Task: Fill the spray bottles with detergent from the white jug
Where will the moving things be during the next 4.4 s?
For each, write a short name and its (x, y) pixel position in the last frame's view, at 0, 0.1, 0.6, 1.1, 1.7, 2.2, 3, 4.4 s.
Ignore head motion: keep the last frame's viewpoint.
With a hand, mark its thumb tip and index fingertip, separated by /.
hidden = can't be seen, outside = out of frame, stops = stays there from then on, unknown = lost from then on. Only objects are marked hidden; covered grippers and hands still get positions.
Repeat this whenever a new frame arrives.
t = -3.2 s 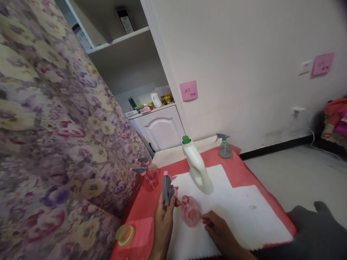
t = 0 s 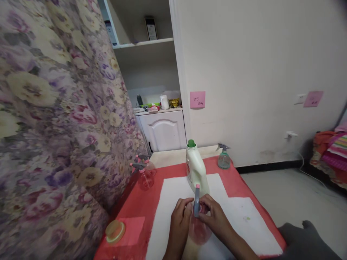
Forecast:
left hand: (191, 204)/(196, 201) (194, 200)/(197, 203) (199, 201)/(197, 206) stops

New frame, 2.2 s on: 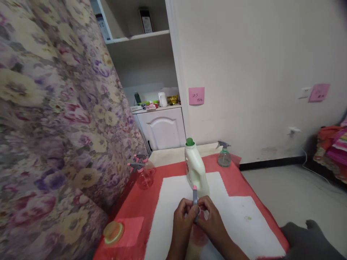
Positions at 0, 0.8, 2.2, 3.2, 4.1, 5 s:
pink translucent spray bottle: (198, 233) (200, 232) (200, 231) (200, 231) (200, 226) (207, 217)
right hand: (195, 211)/(198, 210) (195, 214)/(198, 210) (195, 215)/(197, 210) (201, 215)/(199, 210) (200, 227)/(201, 208) (219, 211)/(214, 202)

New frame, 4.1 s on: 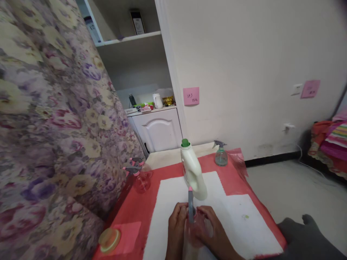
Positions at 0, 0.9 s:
pink translucent spray bottle: (196, 229) (205, 218)
grey and pink spray head with tube: (191, 204) (197, 197)
right hand: (197, 229)/(198, 210) (216, 212)/(212, 203)

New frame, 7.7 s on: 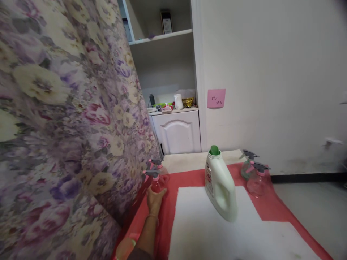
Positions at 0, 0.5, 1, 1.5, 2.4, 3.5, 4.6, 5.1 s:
pink translucent spray bottle: hidden (221, 256) outside outside outside outside outside outside
grey and pink spray head with tube: hidden (215, 226) (222, 229) (221, 227) (223, 233) (225, 234) (225, 233) (221, 226)

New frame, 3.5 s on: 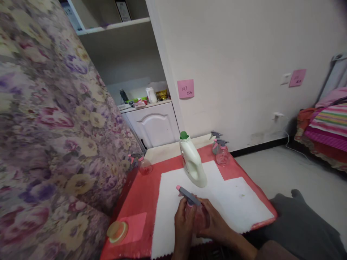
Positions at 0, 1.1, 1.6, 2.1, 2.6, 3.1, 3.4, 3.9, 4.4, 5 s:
pink translucent spray bottle: (198, 217) (198, 218) (198, 217) (196, 216) (198, 218) (199, 218) (198, 217) (180, 207) (177, 201) (176, 199)
grey and pink spray head with tube: (188, 196) (189, 195) (185, 191) (162, 197) (141, 204) (164, 200) (162, 202) (158, 203) stops
left hand: (196, 204)/(194, 197) (196, 202)/(191, 197) (193, 200)/(189, 194) (174, 202)/(170, 191) (156, 204)/(155, 193) (159, 209)/(164, 206) (156, 210)/(162, 204) (153, 212)/(157, 205) (152, 211)/(157, 203) (151, 211)/(155, 204)
right hand: (199, 235)/(196, 199) (198, 233)/(196, 201) (199, 235)/(197, 200) (199, 238)/(197, 200) (200, 235)/(198, 201) (203, 236)/(197, 203) (202, 236)/(198, 202) (181, 222)/(181, 192) (177, 215)/(179, 187) (202, 174)/(206, 166)

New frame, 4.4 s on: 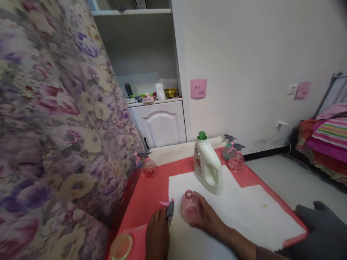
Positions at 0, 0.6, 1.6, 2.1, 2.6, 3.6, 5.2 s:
white detergent jug with green spout: (208, 165) (208, 165) (209, 166) (231, 186) (247, 203) (243, 191) (242, 187)
left hand: (163, 220)/(168, 210) (162, 220)/(165, 211) (180, 214)/(178, 202) (191, 218)/(181, 194) (193, 221)/(183, 195) stops
right hand: (194, 226)/(194, 192) (226, 178)/(228, 169) (212, 166)/(217, 170) (231, 178)/(234, 175) (241, 198)/(226, 180) (237, 186)/(217, 175) (232, 183)/(212, 173)

